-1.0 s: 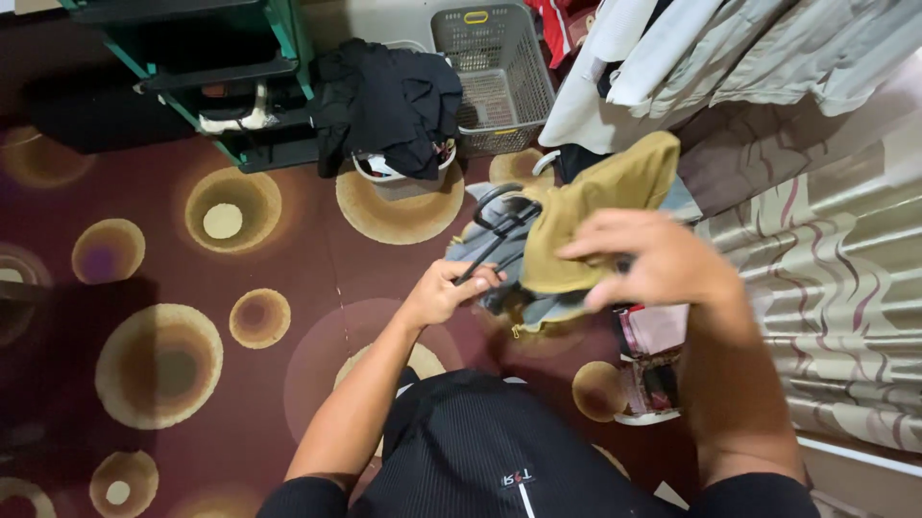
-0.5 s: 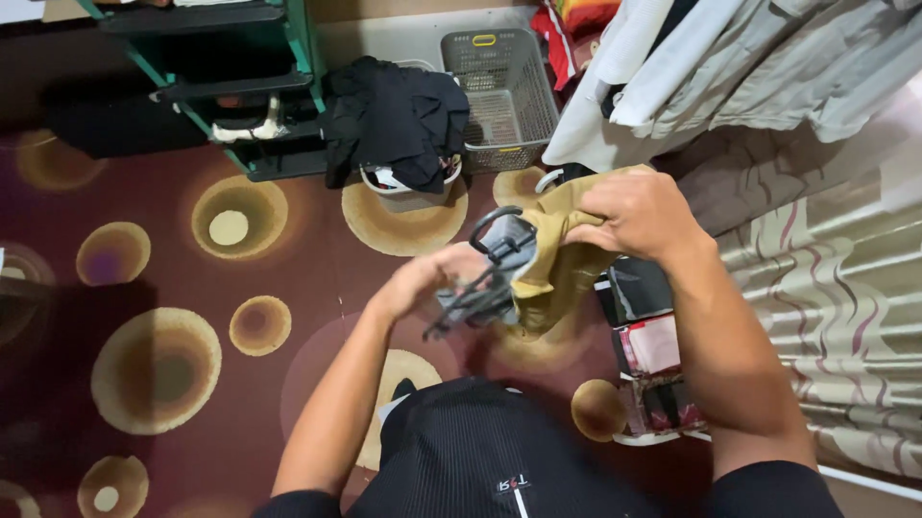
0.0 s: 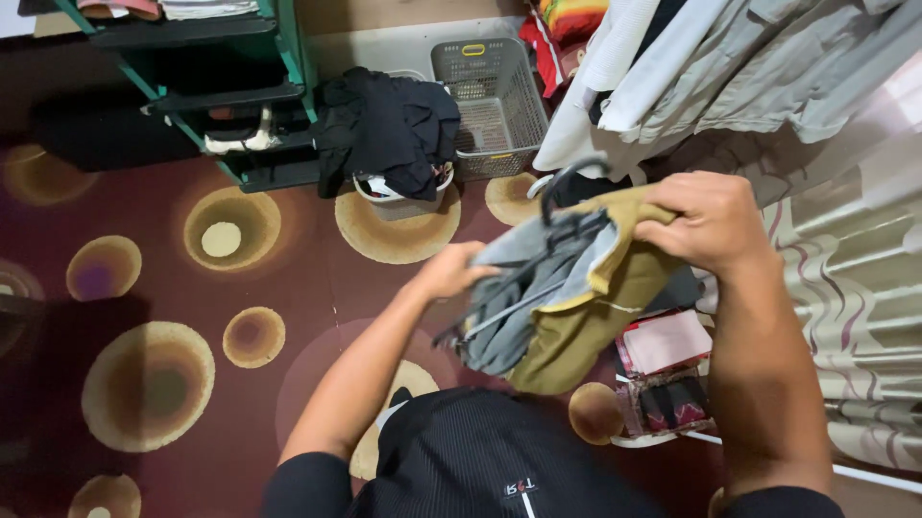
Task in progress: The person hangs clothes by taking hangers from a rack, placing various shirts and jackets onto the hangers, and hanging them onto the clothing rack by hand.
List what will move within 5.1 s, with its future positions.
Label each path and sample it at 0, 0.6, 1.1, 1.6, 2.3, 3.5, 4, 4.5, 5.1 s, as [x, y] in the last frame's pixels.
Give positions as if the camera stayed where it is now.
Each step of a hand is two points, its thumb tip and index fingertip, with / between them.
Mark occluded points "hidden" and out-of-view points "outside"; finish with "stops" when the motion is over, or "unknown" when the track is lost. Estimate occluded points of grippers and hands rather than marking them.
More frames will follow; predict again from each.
mustard jacket with grey lining: [573, 288] [544, 230] [486, 233] [507, 257] [515, 252] [583, 281] [652, 275] [688, 193] [857, 103]
black plastic hanger: [555, 242] [564, 166] [513, 171] [524, 198] [524, 181] [602, 218] [681, 224] [739, 154] outside
left hand: [498, 274]/[493, 261] [495, 144]/[474, 169] [507, 193]/[489, 205] [495, 223]/[489, 187] [512, 202]/[469, 201] [584, 231]/[556, 216] [627, 217]/[639, 180] [684, 141]/[664, 128] [834, 22]/[823, 12]
right hand: [637, 225]/[642, 200] [627, 198]/[633, 196] [548, 209]/[562, 207] [580, 212]/[587, 207] [620, 192]/[627, 185] [662, 253]/[679, 225] [734, 247]/[752, 250] [773, 195]/[795, 200] outside

